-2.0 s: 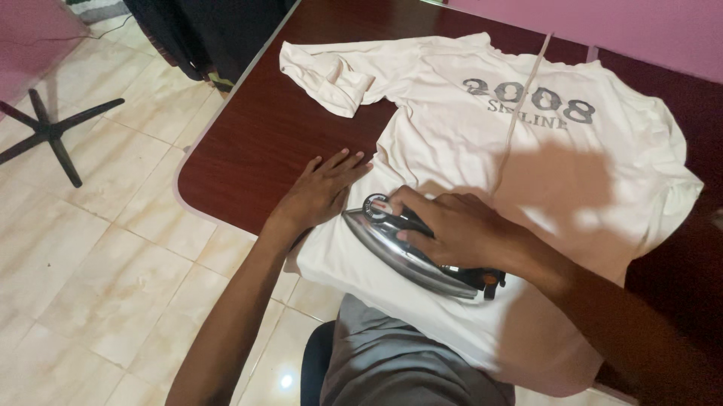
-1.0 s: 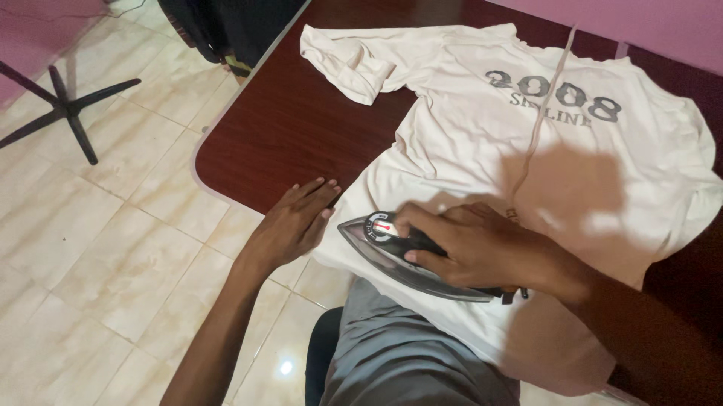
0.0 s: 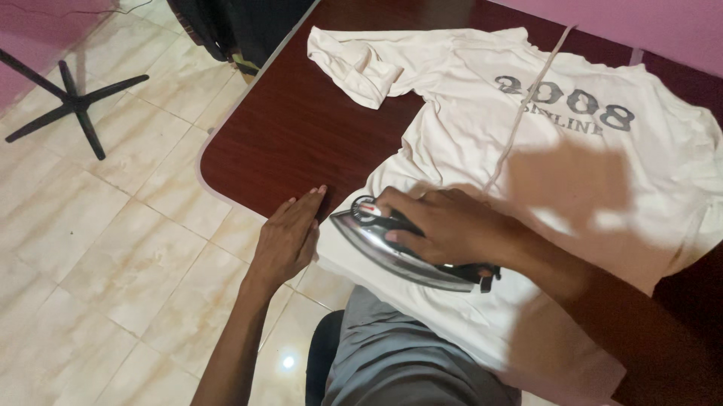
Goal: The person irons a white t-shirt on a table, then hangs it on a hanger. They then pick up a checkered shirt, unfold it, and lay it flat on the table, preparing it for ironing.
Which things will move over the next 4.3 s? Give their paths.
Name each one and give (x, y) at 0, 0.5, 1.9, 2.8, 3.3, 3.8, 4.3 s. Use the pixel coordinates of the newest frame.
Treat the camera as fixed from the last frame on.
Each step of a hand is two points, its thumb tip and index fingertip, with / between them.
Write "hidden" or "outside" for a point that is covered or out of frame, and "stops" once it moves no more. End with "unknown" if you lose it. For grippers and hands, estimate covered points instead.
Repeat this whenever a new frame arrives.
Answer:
black and chrome iron: (409, 248) (408, 260) (487, 237) (546, 232) (561, 190) (564, 184) (584, 170)
left hand: (314, 221)/(323, 187) (310, 225)/(323, 191) (373, 255)/(366, 208) (417, 216)/(420, 163) (475, 164)/(475, 127) stops
right hand: (391, 240)/(386, 214) (392, 254)/(389, 231) (476, 218)/(484, 189) (544, 206)/(551, 179) (556, 159)/(573, 135) (561, 153)/(574, 133) (581, 139)/(600, 113)

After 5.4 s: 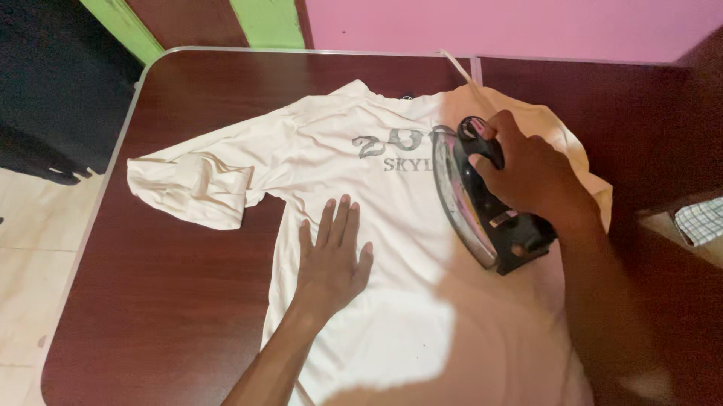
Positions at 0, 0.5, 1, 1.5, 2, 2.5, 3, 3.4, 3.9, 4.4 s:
black and chrome iron: (486, 201) (469, 199) (465, 205) (481, 210) (496, 209) (507, 193) (488, 179) (497, 193) (509, 187) (501, 184)
left hand: (366, 246)/(351, 205) (368, 245)/(352, 205) (367, 243)/(351, 202) (367, 241)/(351, 201) (368, 242)/(352, 202) (367, 243)/(353, 201) (369, 241)/(354, 200) (369, 240)/(354, 198) (368, 240)/(354, 197) (392, 228)/(376, 181)
right hand: (476, 164)/(489, 137) (452, 164)/(465, 138) (444, 171)/(457, 148) (457, 183)/(466, 151) (480, 177)/(492, 142) (499, 156)/(520, 125) (478, 138)/(495, 113) (480, 157)/(496, 130) (503, 150)/(522, 119) (493, 139)/(516, 102)

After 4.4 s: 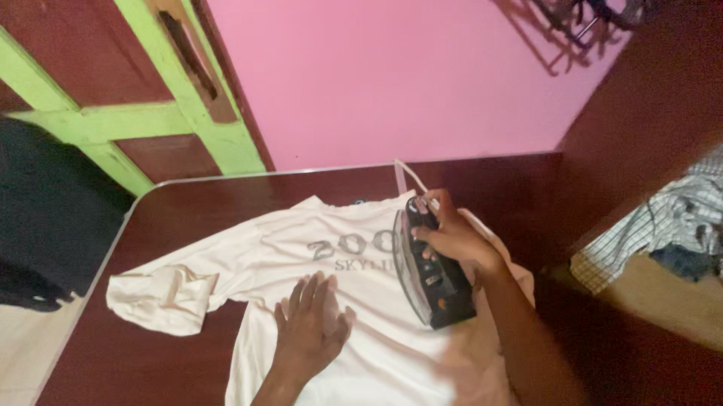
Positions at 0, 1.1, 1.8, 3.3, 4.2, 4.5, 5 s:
black and chrome iron: (432, 266) (500, 139) (535, 141) (549, 167) stops
white printed t-shirt: (371, 314) (371, 314) (371, 314) (384, 299) (373, 319) (359, 322) (368, 351)
left hand: (344, 319)/(327, 278) (520, 156)/(487, 150) (554, 179)/(531, 157) (373, 289)/(351, 263) (395, 251)/(388, 255) (383, 244)/(378, 235) (470, 310)/(466, 256)
right hand: (416, 232)/(428, 201) (496, 168)/(532, 144) (522, 174)/(559, 172) (439, 224)/(459, 199) (398, 245)/(404, 224) (404, 250)/(394, 236) (419, 269)/(416, 260)

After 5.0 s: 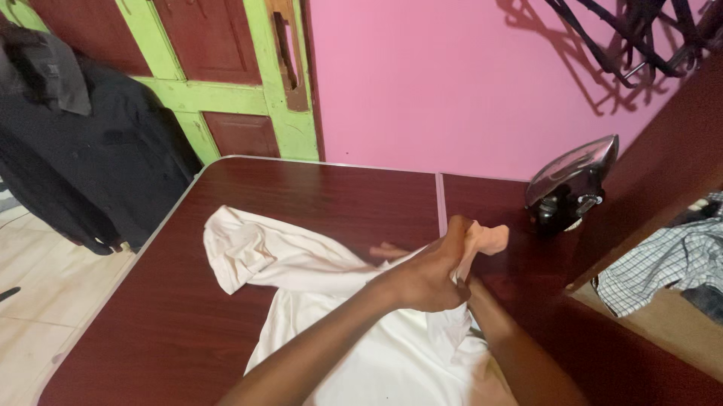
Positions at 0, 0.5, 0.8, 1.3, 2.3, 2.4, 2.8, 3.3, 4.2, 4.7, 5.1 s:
white printed t-shirt: (367, 321) (393, 288) (389, 303) (376, 315) (375, 254) (377, 255) (378, 255) (377, 269) (382, 279) (384, 307) (393, 310)
left hand: (462, 288)/(467, 240) (330, 202)/(336, 159) (340, 235)/(329, 202) (357, 329)/(376, 303) (370, 281)/(373, 250) (378, 281)/(375, 248) (330, 285)/(319, 267) (354, 318)/(353, 286) (305, 301)/(316, 314) (303, 402)/(328, 390) (378, 258)/(369, 240)
right hand: (428, 262)/(427, 254) (500, 204)/(507, 198) (450, 246)/(461, 207) (418, 303)/(408, 276) (406, 272)/(404, 243) (402, 267)/(400, 240) (477, 248)/(469, 240) (443, 271)/(461, 272) (424, 372)/(420, 357) (446, 376)/(425, 350) (427, 257)/(432, 224)

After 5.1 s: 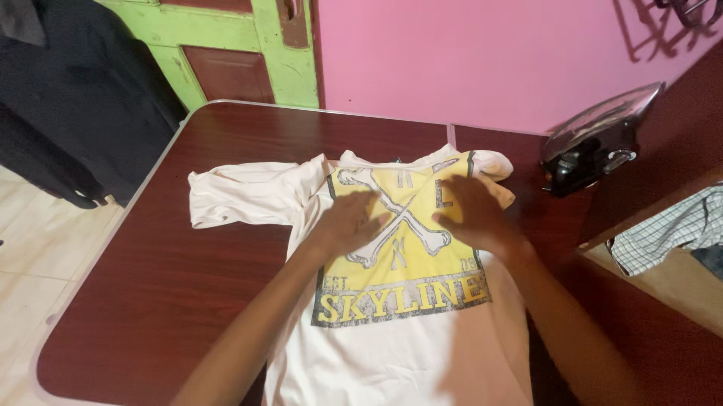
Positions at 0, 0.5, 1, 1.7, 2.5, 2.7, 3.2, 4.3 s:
white printed t-shirt: (395, 276) (406, 261) (410, 228) (403, 189) (414, 205) stops
left hand: (382, 223)/(371, 202) (384, 202)/(364, 199) (380, 178)/(372, 154) (407, 170)/(394, 142) (602, 21)/outside outside outside outside
right hand: (434, 222)/(441, 186) (463, 240)/(472, 230) (479, 156)/(479, 152) (456, 173)/(462, 160) (453, 146)/(458, 137) (462, 130)/(467, 122) (606, 8)/outside outside

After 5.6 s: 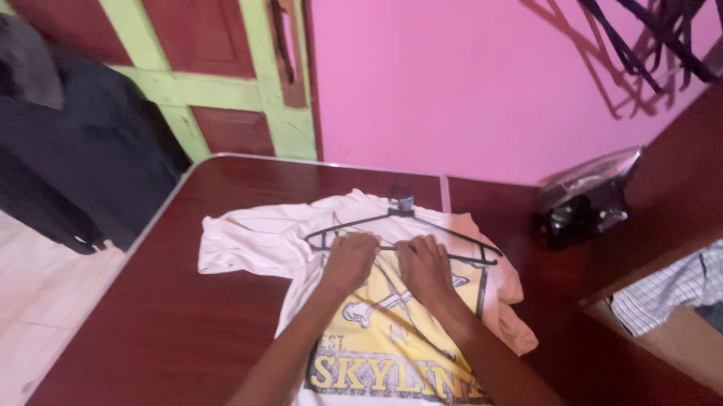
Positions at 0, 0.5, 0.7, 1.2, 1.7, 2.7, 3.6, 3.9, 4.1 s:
white printed t-shirt: (390, 307) (390, 307) (390, 307) (395, 392) (391, 333) (391, 317) stops
black plastic hanger: (400, 233) (396, 289) (397, 284) (406, 220) (459, 174) (472, 190) (428, 208) (400, 236) (414, 249)
left hand: (379, 249)/(380, 241) (367, 318)/(371, 300) (368, 318)/(369, 308) (365, 248)/(369, 235) (394, 271)/(388, 262) (391, 271)/(379, 280) (372, 278)/(370, 273) (371, 271)/(371, 268) (372, 266)/(368, 244)
right hand: (401, 253)/(400, 250) (397, 319)/(396, 310) (405, 307)/(410, 282) (429, 212)/(436, 225) (466, 198)/(458, 221) (482, 211)/(465, 224) (449, 214)/(442, 232) (429, 234)/(437, 256) (443, 251)/(452, 271)

